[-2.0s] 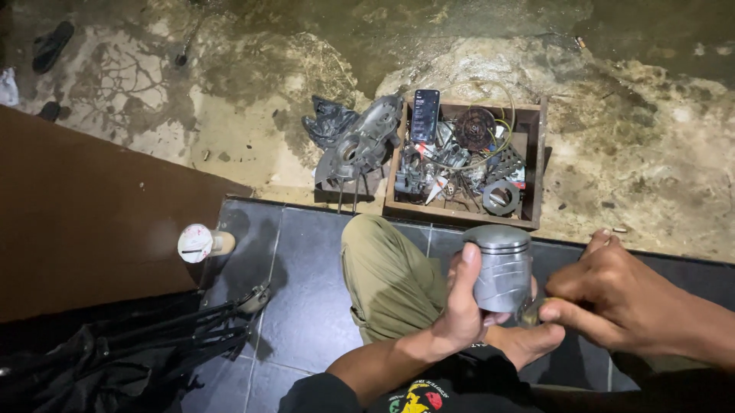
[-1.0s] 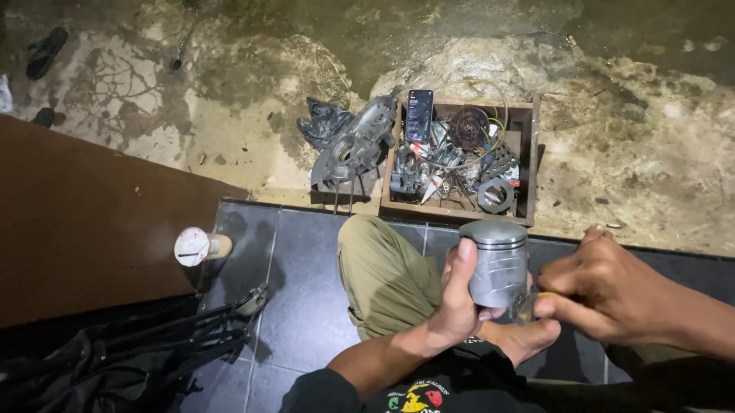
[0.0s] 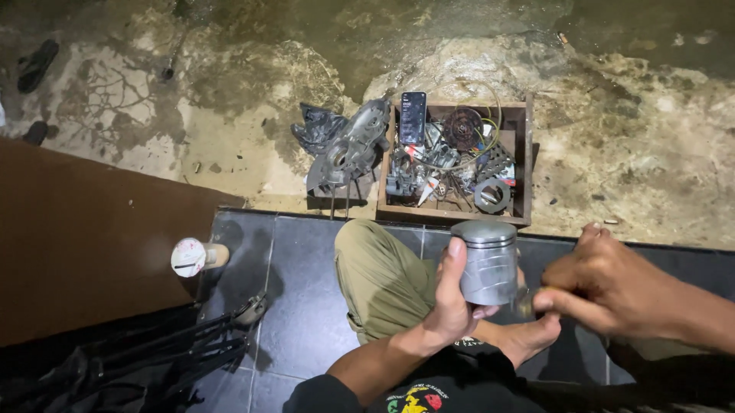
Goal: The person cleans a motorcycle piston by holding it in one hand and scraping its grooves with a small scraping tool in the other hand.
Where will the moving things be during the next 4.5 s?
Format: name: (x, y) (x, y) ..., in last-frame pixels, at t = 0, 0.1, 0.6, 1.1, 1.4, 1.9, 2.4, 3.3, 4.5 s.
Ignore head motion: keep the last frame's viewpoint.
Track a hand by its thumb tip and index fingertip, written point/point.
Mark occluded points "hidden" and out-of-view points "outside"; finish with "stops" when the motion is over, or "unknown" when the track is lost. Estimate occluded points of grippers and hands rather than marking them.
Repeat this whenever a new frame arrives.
silver motorcycle piston: (487, 263) (490, 261) (504, 259) (516, 260) (516, 259) (525, 273) (507, 276) (511, 277) (519, 242)
small metal scraping tool: (525, 304) (526, 304) (538, 298) (547, 298) (550, 293) (559, 311) (549, 299) (546, 308) (547, 271)
left hand: (456, 242)/(514, 261) (462, 240)/(519, 260) (475, 235)/(534, 259) (491, 232)/(543, 261) (488, 231)/(544, 253) (495, 246)/(551, 271) (478, 250)/(537, 275) (481, 256)/(532, 267) (498, 219)/(533, 242)
right hand: (534, 300)/(578, 307) (535, 305)/(581, 305) (550, 299)/(597, 302) (559, 296)/(606, 302) (563, 294)/(602, 304) (570, 312)/(618, 319) (560, 295)/(609, 310) (554, 310)/(599, 322) (563, 278)/(598, 297)

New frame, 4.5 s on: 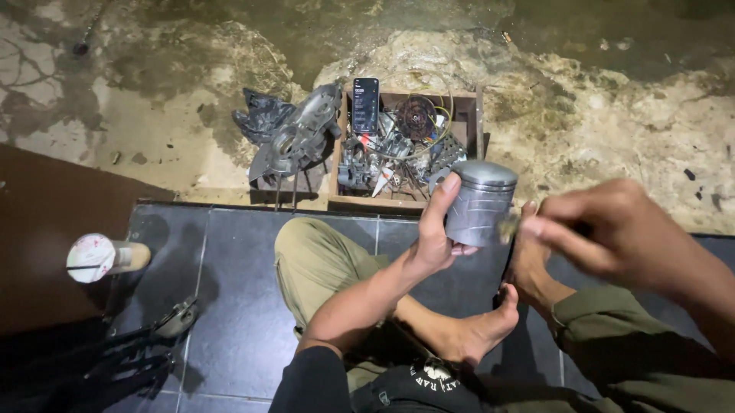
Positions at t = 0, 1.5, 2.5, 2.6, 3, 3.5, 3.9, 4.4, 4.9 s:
silver motorcycle piston: (479, 203) (491, 172) (494, 160) (491, 160) (485, 168) (483, 169) (479, 171) stops
small metal scraping tool: (510, 227) (515, 183) (528, 168) (510, 183) (517, 181) (514, 185) (488, 211) (486, 211) (493, 207)
left hand: (455, 177)/(493, 204) (469, 158)/(508, 165) (474, 149)/(478, 180) (469, 149)/(481, 178) (464, 160)/(477, 179) (463, 161)/(472, 187) (457, 163)/(478, 179) (455, 163)/(479, 178) (457, 164)/(466, 190)
right hand: (527, 232)/(565, 251) (528, 186)/(541, 214) (540, 171)/(570, 207) (522, 185)/(557, 216) (531, 181)/(564, 215) (527, 187)/(556, 217) (501, 215)/(527, 224) (499, 216)/(518, 230) (504, 212)/(527, 233)

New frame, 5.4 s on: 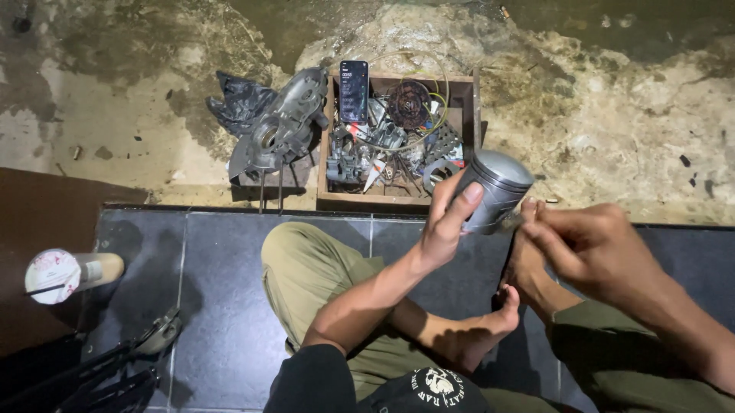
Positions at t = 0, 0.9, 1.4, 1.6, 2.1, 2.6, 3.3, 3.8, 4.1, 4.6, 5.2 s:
small metal scraping tool: (513, 221) (531, 203) (526, 207) (506, 223) (504, 225) (506, 229) (502, 233) (516, 225) (510, 229) (513, 226) (539, 202)
right hand: (528, 229)/(546, 250) (546, 208)/(567, 244) (539, 212)/(566, 248) (525, 229)/(547, 251) (520, 232)/(552, 256) (522, 238)/(550, 260) (516, 243)/(534, 266) (527, 234)/(559, 272) (524, 238)/(548, 268) (528, 233)/(552, 267) (550, 205)/(578, 251)

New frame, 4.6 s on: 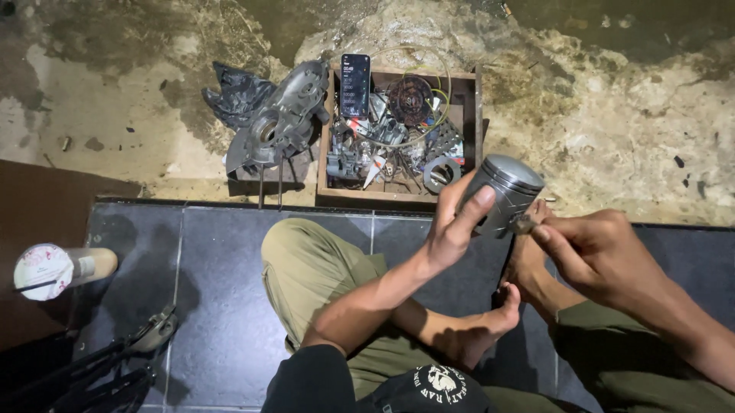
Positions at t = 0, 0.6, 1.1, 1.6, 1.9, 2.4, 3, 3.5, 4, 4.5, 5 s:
small metal scraping tool: (524, 225) (551, 201) (549, 203) (543, 209) (550, 203) (547, 207) (538, 210) (544, 206) (544, 204) (537, 201) (528, 205)
left hand: (488, 191)/(510, 184) (489, 195)/(516, 178) (489, 193)/(509, 190) (488, 191)/(512, 183) (489, 193)/(513, 187) (487, 192)/(512, 182) (480, 189)/(505, 189) (485, 190)/(510, 188) (491, 188)/(497, 198) (486, 181)/(502, 187) (481, 180)/(490, 196)
right hand: (540, 232)/(563, 266) (563, 205)/(590, 251) (562, 208)/(586, 253) (554, 216)/(552, 252) (565, 209)/(581, 248) (558, 212)/(579, 254) (548, 218)/(569, 269) (551, 214)/(575, 265) (556, 213)/(552, 253) (546, 211)/(573, 262) (542, 212)/(572, 260)

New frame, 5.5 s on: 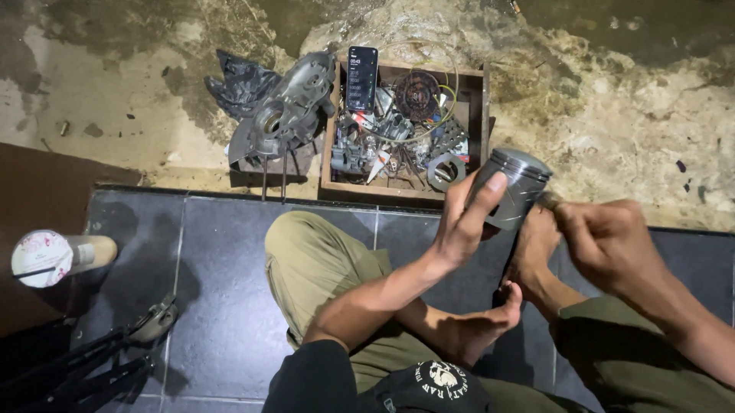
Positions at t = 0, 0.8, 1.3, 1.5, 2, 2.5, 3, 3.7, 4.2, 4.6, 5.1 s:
small metal scraping tool: (549, 201) (544, 211) (550, 197) (548, 197) (533, 206) (529, 217) (523, 223) (541, 212) (543, 214) (550, 207) (550, 207)
left hand: (499, 181)/(503, 201) (499, 182)/(497, 206) (493, 180)/(500, 199) (488, 178)/(502, 196) (481, 173)/(508, 184) (484, 173)/(503, 193) (482, 172)/(501, 194) (486, 176)/(483, 212) (487, 175)/(489, 214) (491, 177)/(484, 218) (486, 176)/(497, 211)
right hand: (561, 206)/(574, 250) (554, 219)/(573, 266) (561, 206)/(591, 253) (561, 203)/(590, 250) (543, 213)/(574, 256) (542, 225)/(567, 258) (533, 232)/(551, 272) (548, 221)/(578, 264) (551, 221)/(581, 265) (565, 214)/(596, 252) (567, 217)/(596, 253)

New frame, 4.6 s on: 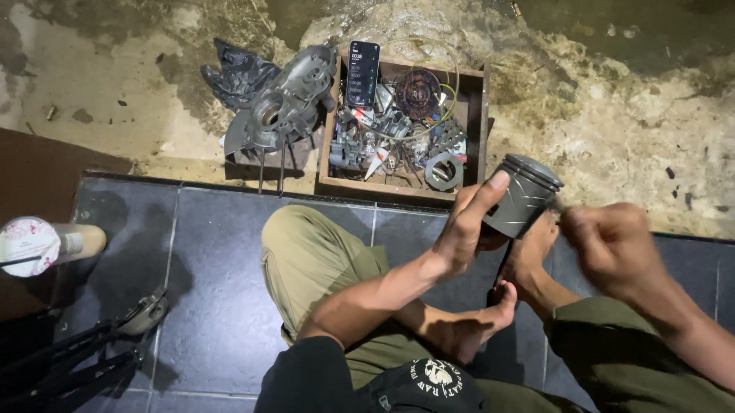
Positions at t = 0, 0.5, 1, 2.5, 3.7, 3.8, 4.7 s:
small metal scraping tool: (557, 208) (557, 207) (544, 215) (527, 231) (549, 214) (531, 230) (570, 202)
left hand: (503, 175)/(493, 216) (497, 173)/(507, 209) (492, 172)/(498, 208) (489, 174)/(509, 202) (487, 177)/(510, 194) (485, 174)/(508, 194) (495, 183)/(515, 211)
right hand: (571, 214)/(601, 253) (572, 218)/(600, 255) (553, 221)/(584, 262) (541, 236)/(579, 272) (557, 223)/(589, 269) (539, 236)/(570, 277) (584, 208)/(601, 255)

